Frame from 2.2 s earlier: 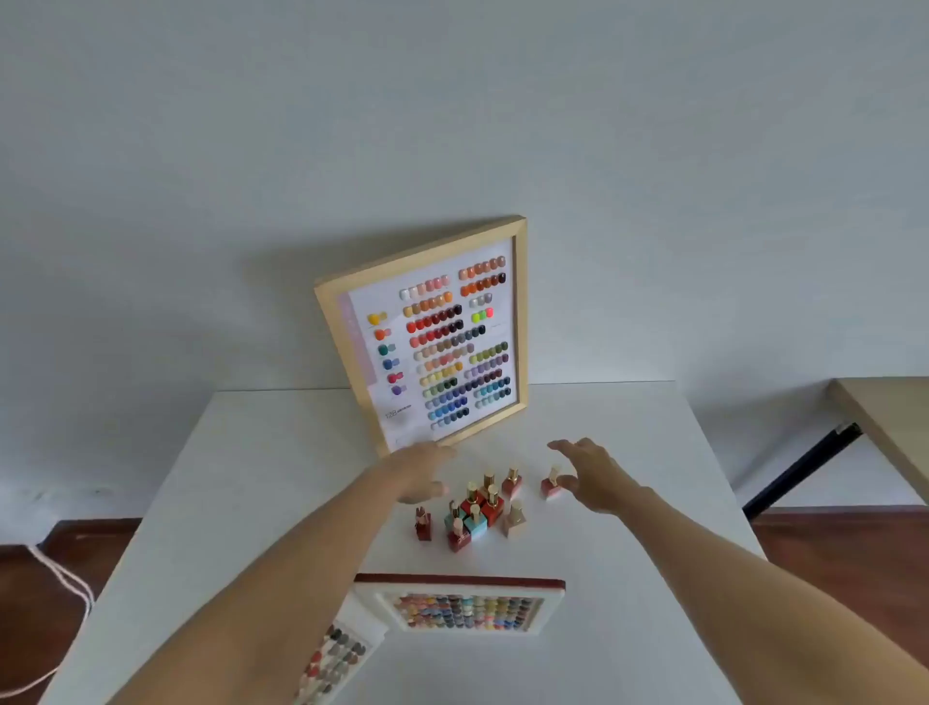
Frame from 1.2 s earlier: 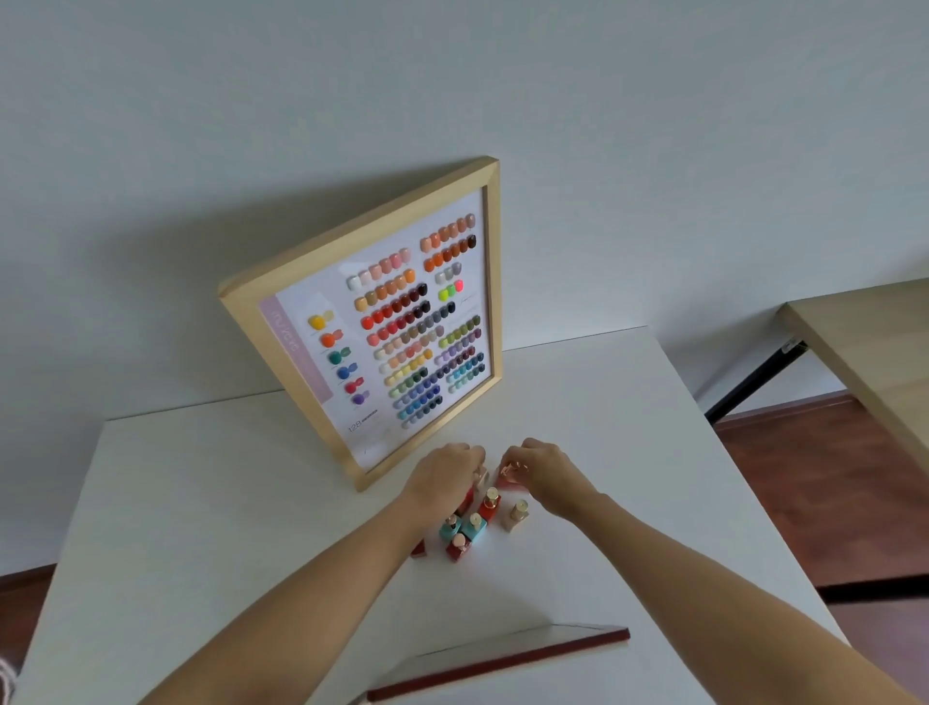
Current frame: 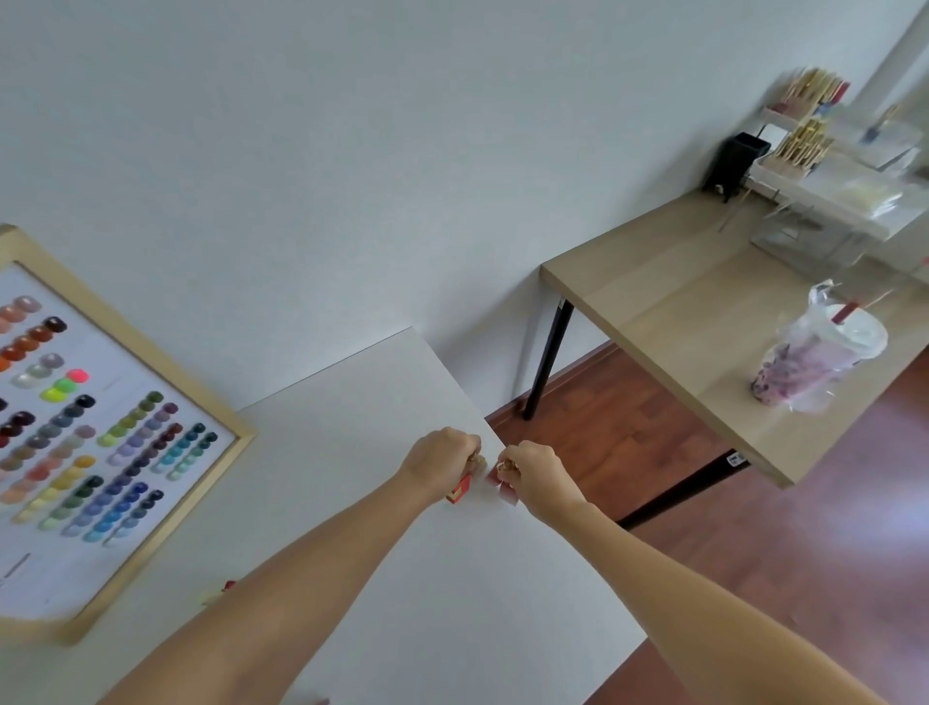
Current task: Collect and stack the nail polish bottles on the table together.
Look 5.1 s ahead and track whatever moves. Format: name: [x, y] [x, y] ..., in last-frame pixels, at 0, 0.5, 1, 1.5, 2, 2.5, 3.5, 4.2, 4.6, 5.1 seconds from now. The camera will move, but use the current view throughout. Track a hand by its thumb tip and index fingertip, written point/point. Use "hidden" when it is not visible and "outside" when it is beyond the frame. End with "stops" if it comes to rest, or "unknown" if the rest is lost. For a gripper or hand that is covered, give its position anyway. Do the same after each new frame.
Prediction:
orange-red nail polish bottle: [233, 598] [233, 598] [233, 598] [233, 598] [233, 598] [248, 592] [513, 530] [510, 510] stops
beige nail polish bottle: [261, 600] [261, 600] [261, 600] [261, 600] [259, 604] [258, 609] [527, 554] [523, 530] stops
dark red nail polish bottle: [199, 663] [199, 663] [199, 663] [199, 663] [199, 664] [200, 665] [454, 555] [486, 511] stops
left hand: [460, 455]/[462, 457] [460, 466]/[468, 459] [425, 473]/[431, 422] [142, 609]/[154, 560] [187, 672]/[186, 639] [170, 666]/[173, 642] [447, 549]/[452, 534] [486, 497]/[486, 500] [483, 506]/[491, 494] [340, 547]/[351, 518]
right hand: [508, 474]/[506, 472] [495, 476]/[499, 466] [476, 481]/[482, 451] [287, 557]/[285, 528] [207, 619]/[181, 586] [237, 590]/[226, 580] [532, 527]/[524, 521] [534, 511]/[528, 507] [517, 520]/[518, 499] [430, 521]/[435, 500]

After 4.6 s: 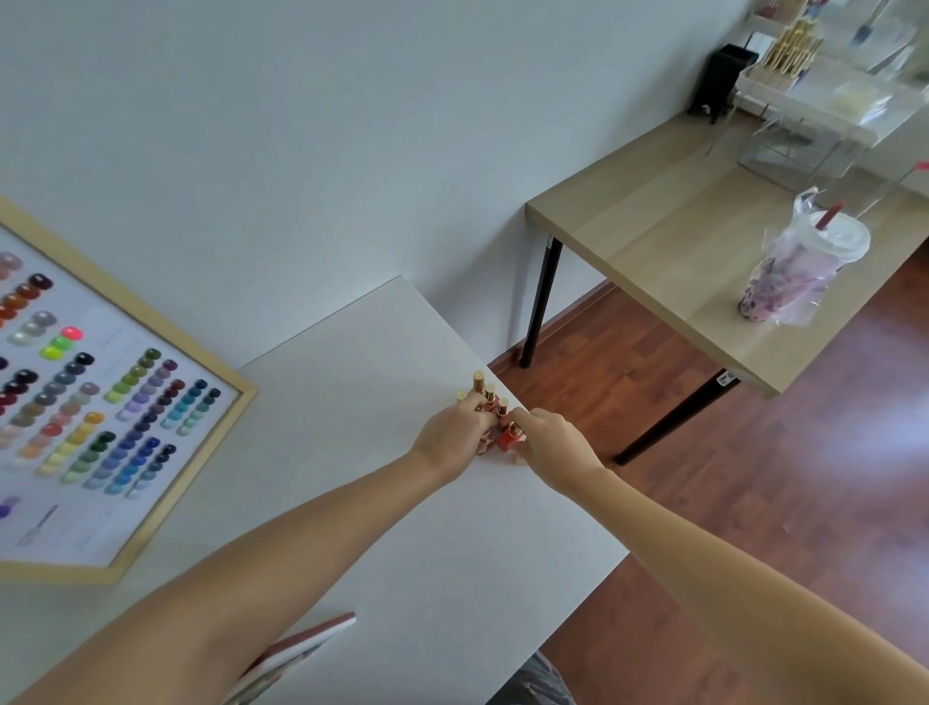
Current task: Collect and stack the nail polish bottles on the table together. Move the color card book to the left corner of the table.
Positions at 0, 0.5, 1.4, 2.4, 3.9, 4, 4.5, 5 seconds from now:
red-covered color card book: [283, 657] [283, 657] [283, 657] [283, 657] [283, 657] [283, 657] [283, 657] [219, 599]
turquoise nail polish bottle: [255, 560] [255, 560] [242, 567] [396, 491] [525, 473] [524, 487] [507, 579] hidden
dark red nail polish bottle: hidden hidden [160, 622] [327, 515] [493, 471] [493, 471] hidden hidden
left hand: [481, 432]/[488, 421] [348, 473]/[356, 448] [161, 622]/[180, 586] [323, 503]/[329, 485] [494, 457]/[477, 447] [477, 461]/[459, 448] [151, 649]/[133, 584] outside
right hand: [514, 442]/[514, 424] [431, 445]/[434, 427] [226, 577]/[194, 567] [402, 482]/[397, 473] [521, 471]/[523, 453] [520, 468]/[522, 455] [303, 567]/[317, 556] outside

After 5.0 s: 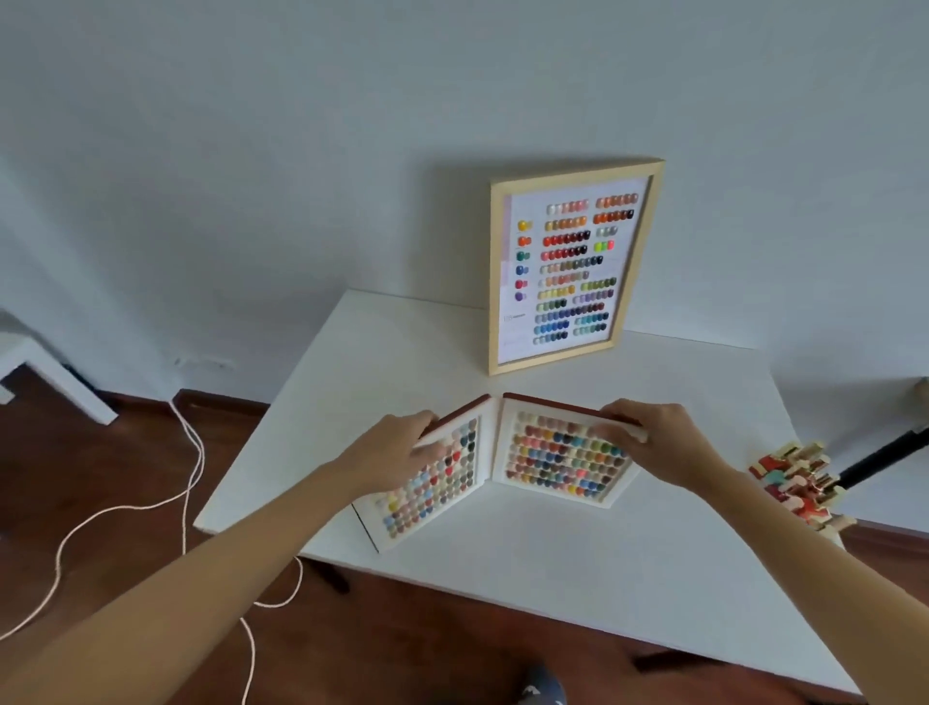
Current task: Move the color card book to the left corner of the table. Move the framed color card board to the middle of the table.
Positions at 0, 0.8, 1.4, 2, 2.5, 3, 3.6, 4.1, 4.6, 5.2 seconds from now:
red-covered color card book: [495, 439] [388, 382] [305, 337] [295, 333] stops
left hand: [446, 446]/[442, 429] [326, 387]/[325, 380] [246, 334]/[242, 337] [247, 332]/[237, 331] [382, 256]/[371, 229] [518, 296]/[501, 264] [507, 288]/[488, 244] [511, 265]/[497, 223] stops
right hand: [600, 426]/[598, 417] [476, 343]/[477, 343] [361, 290]/[365, 292] [351, 285]/[355, 283] [446, 261]/[443, 257] [639, 284]/[635, 284] [633, 271]/[632, 271] [643, 281]/[645, 279] stops

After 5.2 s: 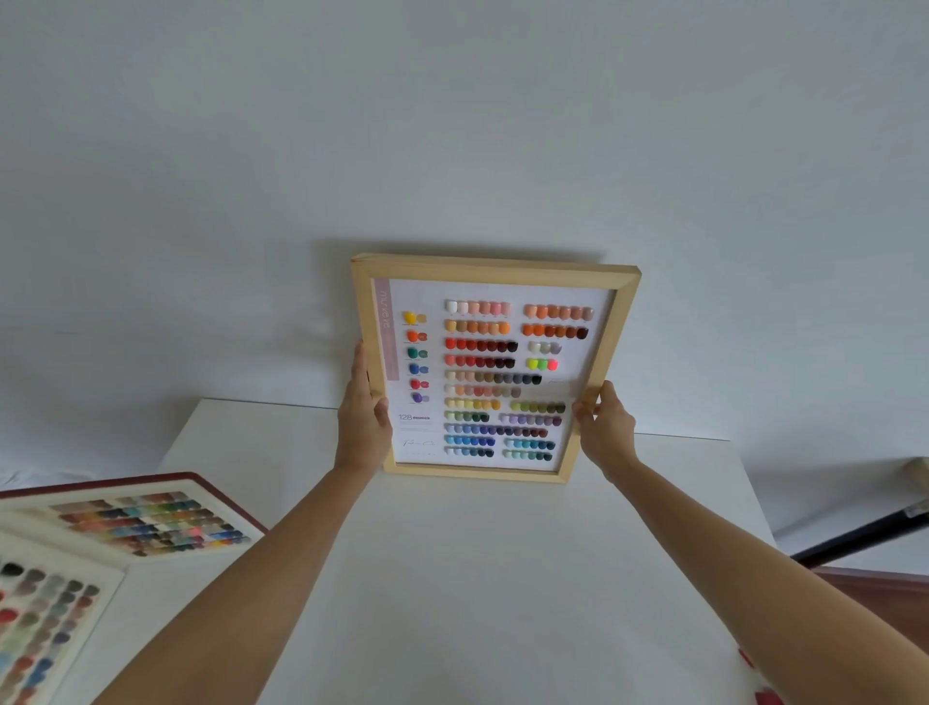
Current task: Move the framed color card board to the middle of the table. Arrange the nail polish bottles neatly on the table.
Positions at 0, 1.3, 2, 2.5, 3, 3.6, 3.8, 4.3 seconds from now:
orange-red nail polish bottle: [746, 657] [746, 657] [761, 648] [754, 661] [797, 697] outside stops
beige nail polish bottle: hidden [855, 668] [852, 657] [884, 657] outside outside outside outside
left hand: [391, 397]/[361, 340] [787, 659]/[807, 639] [772, 640]/[789, 634] [742, 644]/[761, 646] [766, 678]/[788, 670] outside outside/[899, 692] outside
right hand: [583, 399]/[585, 397] outside/[897, 678] [838, 645]/[814, 630] [879, 631]/[859, 617] outside outside outside outside

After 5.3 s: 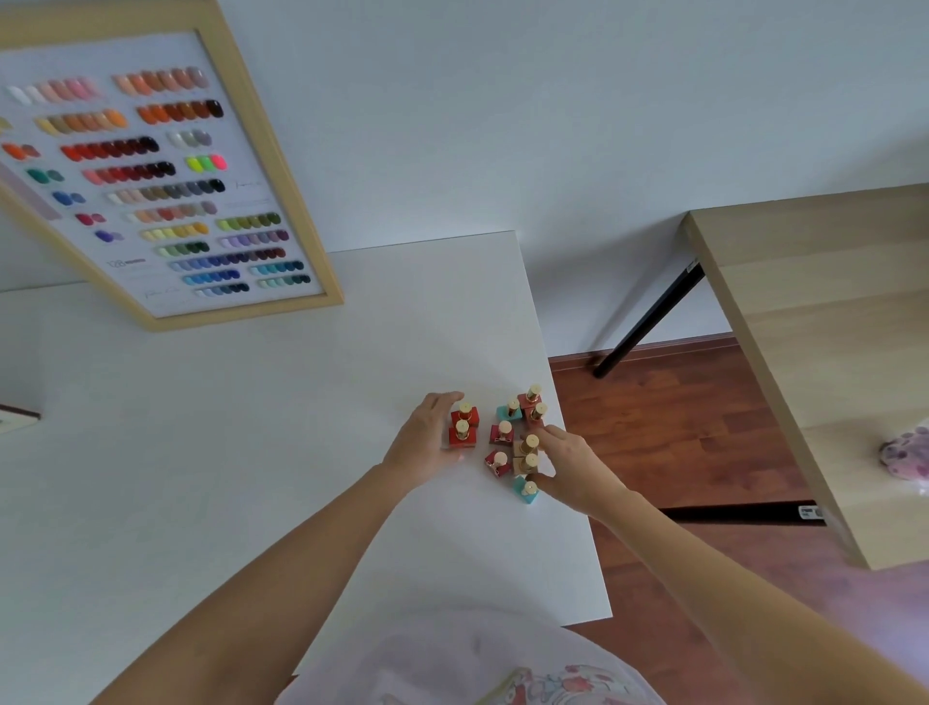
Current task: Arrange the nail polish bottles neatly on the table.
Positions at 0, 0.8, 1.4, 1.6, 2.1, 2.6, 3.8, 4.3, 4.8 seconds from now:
orange-red nail polish bottle: [464, 416] [461, 339] [461, 322] [466, 307] [473, 277] [482, 233] [483, 223] stops
orange-red nail polish bottle: [462, 435] [457, 359] [459, 343] [464, 328] [478, 294] [488, 248] [485, 239] stops
beige nail polish bottle: [527, 446] [553, 326] [544, 298] [533, 288] [511, 269] [505, 230] [504, 218] stops
beige nail polish bottle: [525, 464] [549, 341] [536, 310] [525, 299] [510, 282] [509, 242] [506, 234] stops
dusty pink nail polish bottle: [530, 400] [530, 400] [530, 400] [530, 400] [530, 400] [530, 400] [509, 387] [487, 388] [484, 387]
dusty pink nail polish bottle: [536, 417] [536, 417] [536, 417] [536, 417] [536, 417] [536, 417] [534, 414] [514, 370] [507, 378]
left hand: [468, 454]/[461, 396] [469, 370]/[463, 341] [470, 353]/[464, 328] [474, 338]/[466, 314] [488, 301]/[474, 276] [491, 250]/[487, 238] [509, 343]/[495, 339] [490, 371]/[479, 368] [500, 397]/[487, 381]
right hand: [527, 476]/[522, 440] [544, 359]/[548, 344] [526, 320]/[539, 315] [519, 313]/[526, 303] [513, 294]/[512, 268] [509, 254]/[505, 244] [525, 390]/[546, 397] [519, 372]/[516, 362] [571, 441]/[545, 438]

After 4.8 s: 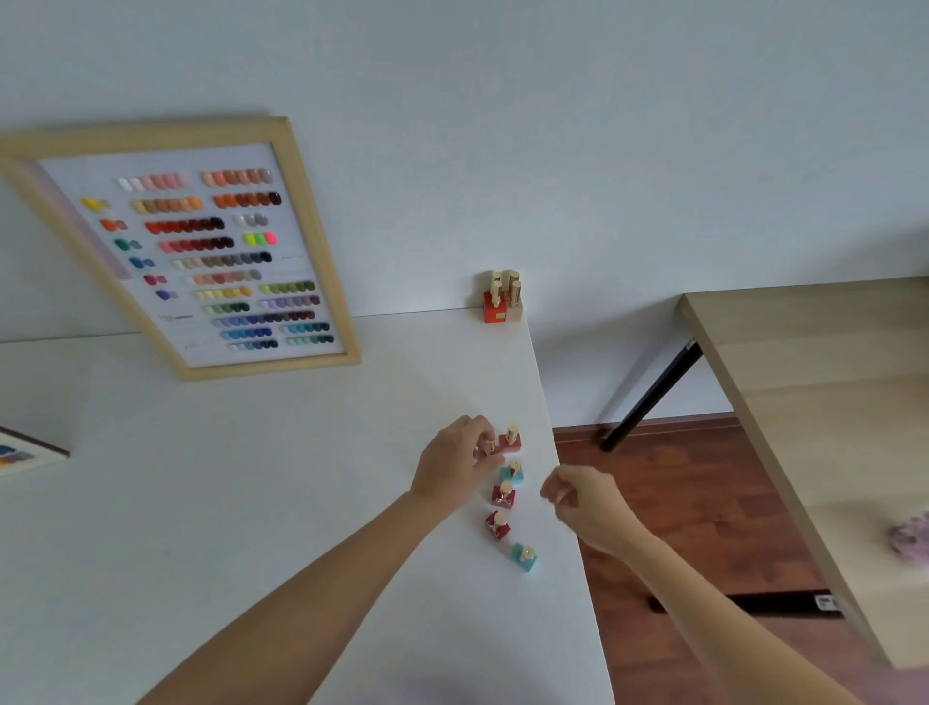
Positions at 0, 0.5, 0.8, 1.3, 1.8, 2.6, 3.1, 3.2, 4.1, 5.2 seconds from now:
dusty pink nail polish bottle: [488, 448] [488, 450] [487, 451] [487, 451] [487, 451] [484, 444] [474, 376] [472, 358] [473, 295] [473, 295]
dusty pink nail polish bottle: [509, 440] [509, 440] [509, 440] [509, 440] [509, 440] [486, 431] [471, 364] [469, 348] [470, 284] [470, 284]
turquoise nail polish bottle: [511, 472] [510, 475] [459, 480] [431, 492] [435, 491] [434, 467] [443, 396] [445, 377] [458, 324] [461, 313]
turquoise nail polish bottle: [524, 557] [538, 540] [536, 446] [436, 462] [434, 474] [429, 452] [440, 382] [442, 364] [450, 310] [459, 299]
left hand: [501, 456]/[490, 440] [507, 460]/[504, 455] [453, 467]/[444, 476] [418, 506]/[412, 467] [440, 502]/[433, 465] [438, 475]/[431, 447] [445, 401]/[439, 374] [447, 380]/[440, 355] [478, 333]/[445, 304] [462, 341]/[438, 313]
right hand: [570, 505]/[544, 500] [540, 538]/[535, 527] [548, 445]/[548, 432] [438, 448]/[432, 438] [525, 429]/[504, 401] [482, 471]/[491, 439] [472, 396]/[476, 372] [472, 379]/[475, 357] [497, 325]/[522, 300] [509, 336]/[531, 308]

